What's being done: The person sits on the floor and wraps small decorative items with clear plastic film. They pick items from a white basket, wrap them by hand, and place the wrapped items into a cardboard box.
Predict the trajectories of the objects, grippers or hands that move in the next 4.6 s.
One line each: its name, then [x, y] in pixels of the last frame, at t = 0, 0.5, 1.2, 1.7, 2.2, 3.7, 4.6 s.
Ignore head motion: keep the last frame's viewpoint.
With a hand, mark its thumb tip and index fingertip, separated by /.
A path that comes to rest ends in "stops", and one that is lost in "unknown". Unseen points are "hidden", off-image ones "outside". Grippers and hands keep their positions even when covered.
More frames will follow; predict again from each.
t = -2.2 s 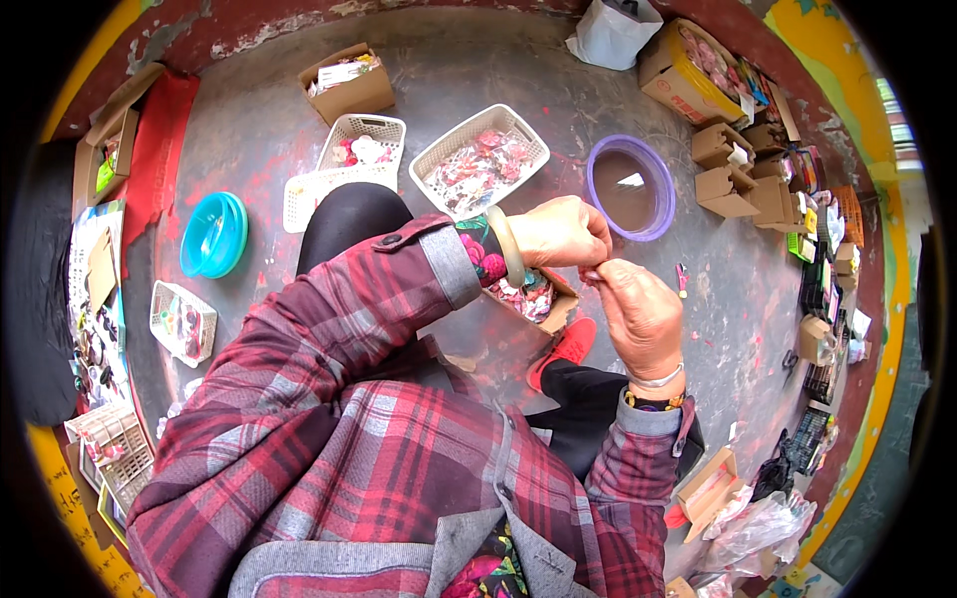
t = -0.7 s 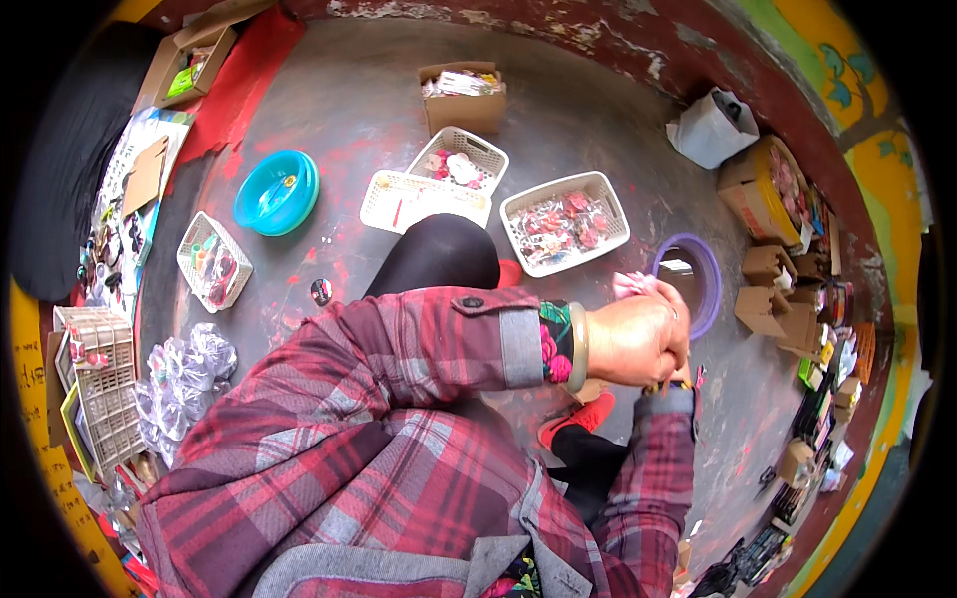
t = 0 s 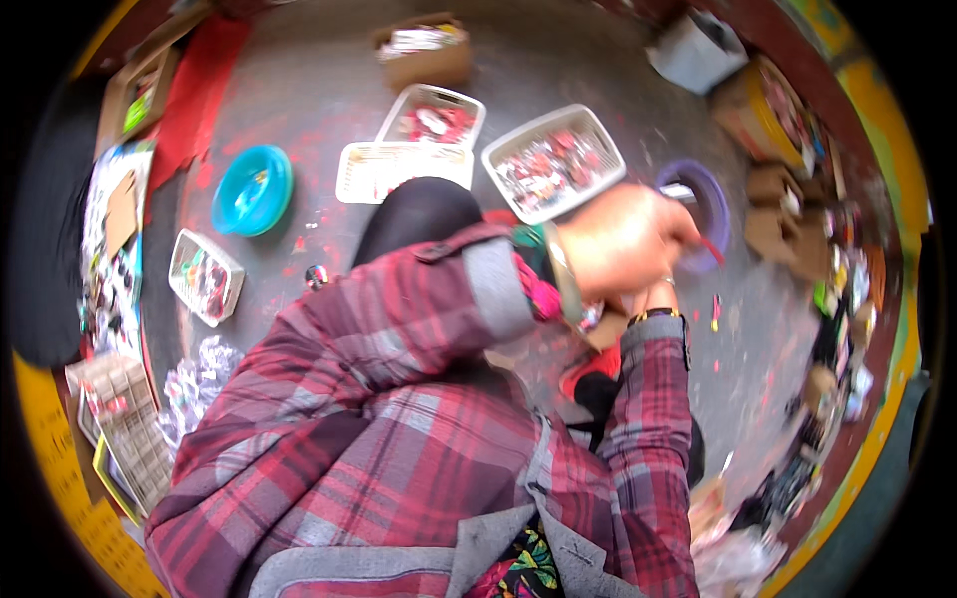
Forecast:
teal fabric flower ornament: hidden hidden [579, 285] [655, 300] [707, 313] [664, 321] [654, 319]
small clear plastic bag: [707, 247] [679, 243] [672, 241] [675, 243] [683, 284] [677, 315] [664, 316]
red plastic strip: [712, 250] [685, 245] [679, 243] [681, 247] [683, 282] [684, 313] hidden
left hand: [669, 244]/[681, 234] [665, 245]/[664, 237] [661, 247]/[657, 236] [663, 248]/[658, 235] [668, 286]/[669, 274] [681, 309]/[676, 308] [678, 306]/[671, 306]
right hand: [627, 222]/[621, 216] [582, 297]/[579, 299] [586, 292]/[585, 290] [666, 309]/[669, 293] [722, 324]/[728, 312] [681, 321]/[690, 307] [668, 315]/[678, 302]

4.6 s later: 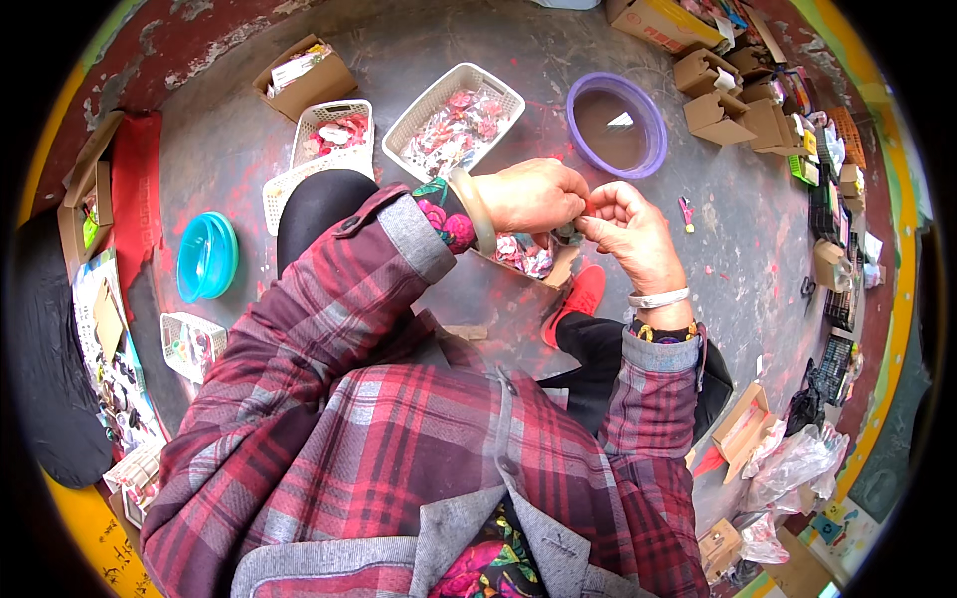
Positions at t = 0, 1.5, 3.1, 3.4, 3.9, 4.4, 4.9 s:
teal fabric flower ornament: [567, 230] [600, 199] [591, 208] [593, 223] [585, 230] [585, 232] [592, 228]
left hand: [583, 205]/[583, 211] [599, 191]/[600, 193] [588, 201]/[594, 202] [590, 209]/[595, 206] [580, 222]/[586, 200] [572, 228]/[595, 201] [593, 223]/[601, 211]
right hand: [581, 220]/[589, 203] [620, 216]/[617, 195] [624, 209]/[622, 196] [614, 229]/[600, 201] [613, 239]/[599, 207] [617, 239]/[605, 214] [616, 248]/[606, 234]

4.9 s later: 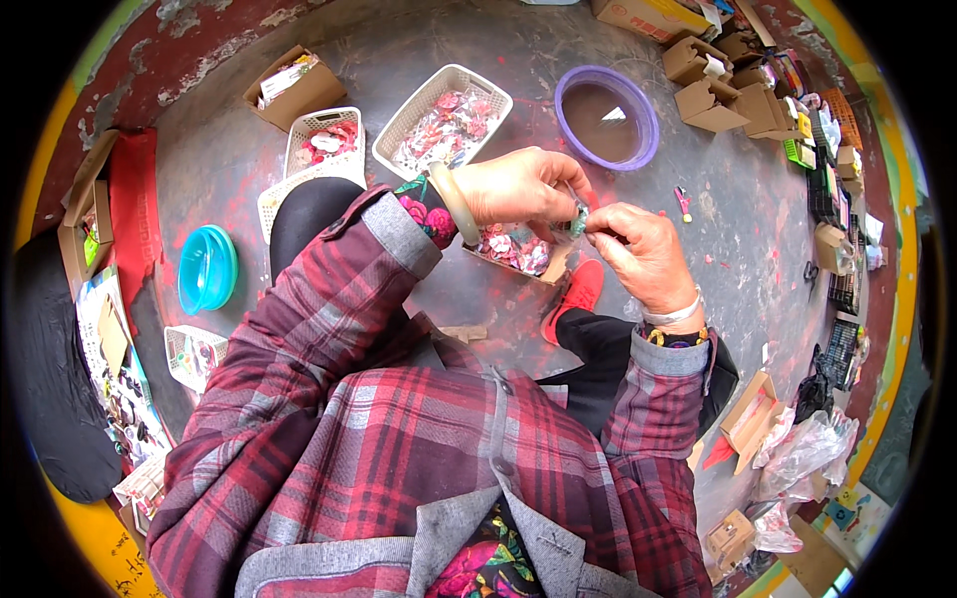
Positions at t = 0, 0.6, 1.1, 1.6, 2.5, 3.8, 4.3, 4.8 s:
teal fabric flower ornament: [577, 220] [580, 197] [576, 193] [583, 204] [577, 196] [589, 204] [585, 170] [601, 175]
small clear plastic bag: [574, 226] [572, 213] [569, 213] [576, 217] [582, 200] [604, 190] [592, 150] [607, 163]
red plastic strip: hidden hidden hidden hidden hidden [645, 175] [603, 108] [619, 133]
left hand: [577, 215]/[587, 203] [578, 188]/[584, 185] [576, 189]/[585, 184] [579, 198]/[589, 189] [578, 168]/[581, 185] [582, 223]/[579, 205] [597, 196]/[589, 179] [602, 188]/[593, 179]
right hand: [603, 239]/[593, 225] [589, 230]/[580, 208] [586, 225]/[578, 204] [589, 227]/[587, 223] [596, 215]/[589, 193] [610, 209]/[605, 207] [624, 177]/[632, 157] [622, 172]/[611, 171]

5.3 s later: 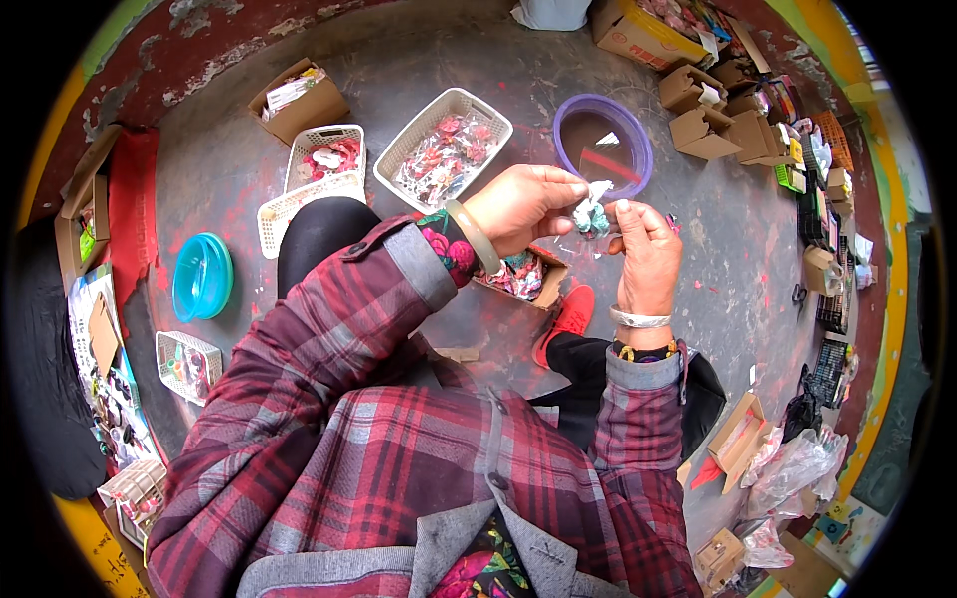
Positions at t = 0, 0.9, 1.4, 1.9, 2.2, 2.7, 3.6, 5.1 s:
teal fabric flower ornament: [591, 218] [574, 226] [569, 240] hidden hidden hidden hidden [552, 217]
small clear plastic bag: [595, 203] [583, 206] [579, 221] [583, 225] [580, 221] [576, 214] [566, 183] [565, 203]
red plastic strip: [609, 164] [597, 172] [591, 191] [590, 203] [600, 208] [614, 215] [549, 259] hidden
left hand: [580, 184]/[592, 194] [573, 179]/[583, 183] [580, 189]/[591, 197] [584, 218]/[587, 215] [583, 225]/[587, 217] [561, 196]/[569, 203] [553, 172]/[564, 176] [558, 172]/[568, 177]
right hand: [624, 202]/[611, 205] [613, 207]/[602, 212] [605, 213]/[608, 202] [596, 216]/[601, 209] [596, 217]/[600, 215] [644, 210]/[640, 206] [570, 266]/[565, 262] [664, 222]/[652, 211]

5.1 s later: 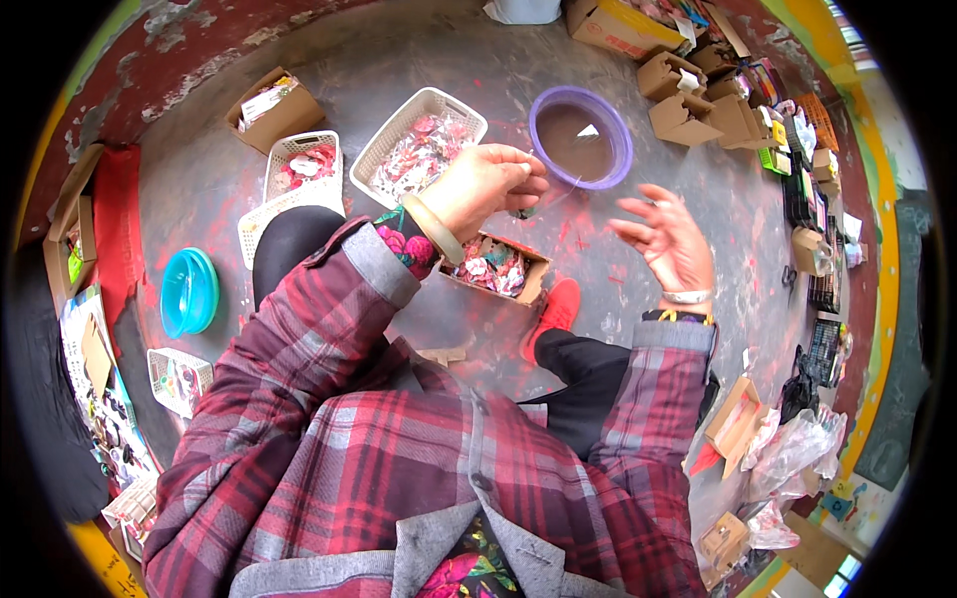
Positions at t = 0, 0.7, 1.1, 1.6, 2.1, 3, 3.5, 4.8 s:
teal fabric flower ornament: [523, 212] [535, 212] [542, 218] [551, 222] [557, 219] [556, 212] [550, 228] [546, 168]
small clear plastic bag: [535, 197] [545, 200] [553, 206] [557, 208] [561, 209] [560, 203] [552, 221] [545, 165]
left hand: [527, 166]/[538, 171] [530, 162]/[547, 167] [545, 169]/[557, 170] [543, 166]/[558, 169] [537, 165]/[553, 169] [559, 175]/[563, 165] [564, 195]/[559, 200] [513, 146]/[514, 139]
right hand: [641, 210]/[629, 200] [586, 195]/[584, 179] [581, 188]/[579, 185] [588, 189]/[582, 176] [598, 192]/[589, 183] [582, 193]/[581, 184] [584, 200]/[579, 200] [577, 182]/[565, 177]

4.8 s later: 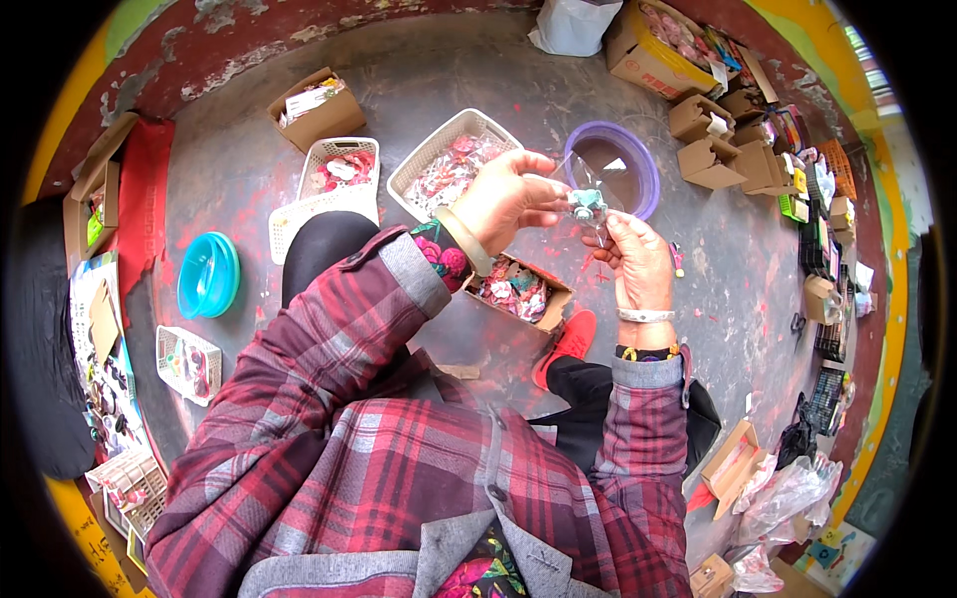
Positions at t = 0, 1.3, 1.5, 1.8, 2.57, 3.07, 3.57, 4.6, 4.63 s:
teal fabric flower ornament: [588, 203] [595, 211] [601, 196] [424, 91] hidden hidden hidden hidden hidden
small clear plastic bag: [588, 200] [595, 211] [601, 198] [429, 91] hidden hidden hidden hidden hidden
left hand: [561, 179]/[562, 173] [570, 188]/[580, 198] [563, 169]/[568, 179] [394, 88]/[403, 88] [418, 196]/[416, 195] [356, 240]/[363, 245] [330, 235]/[324, 234] [333, 227]/[334, 225] [333, 227]/[334, 226]
right hand: [615, 220]/[603, 213] [637, 209]/[631, 207] [656, 206]/[646, 204] [674, 253]/[660, 253] [603, 254]/[595, 262] [585, 259]/[579, 265] [571, 256]/[567, 263] [555, 262]/[552, 267] [555, 262]/[551, 267]

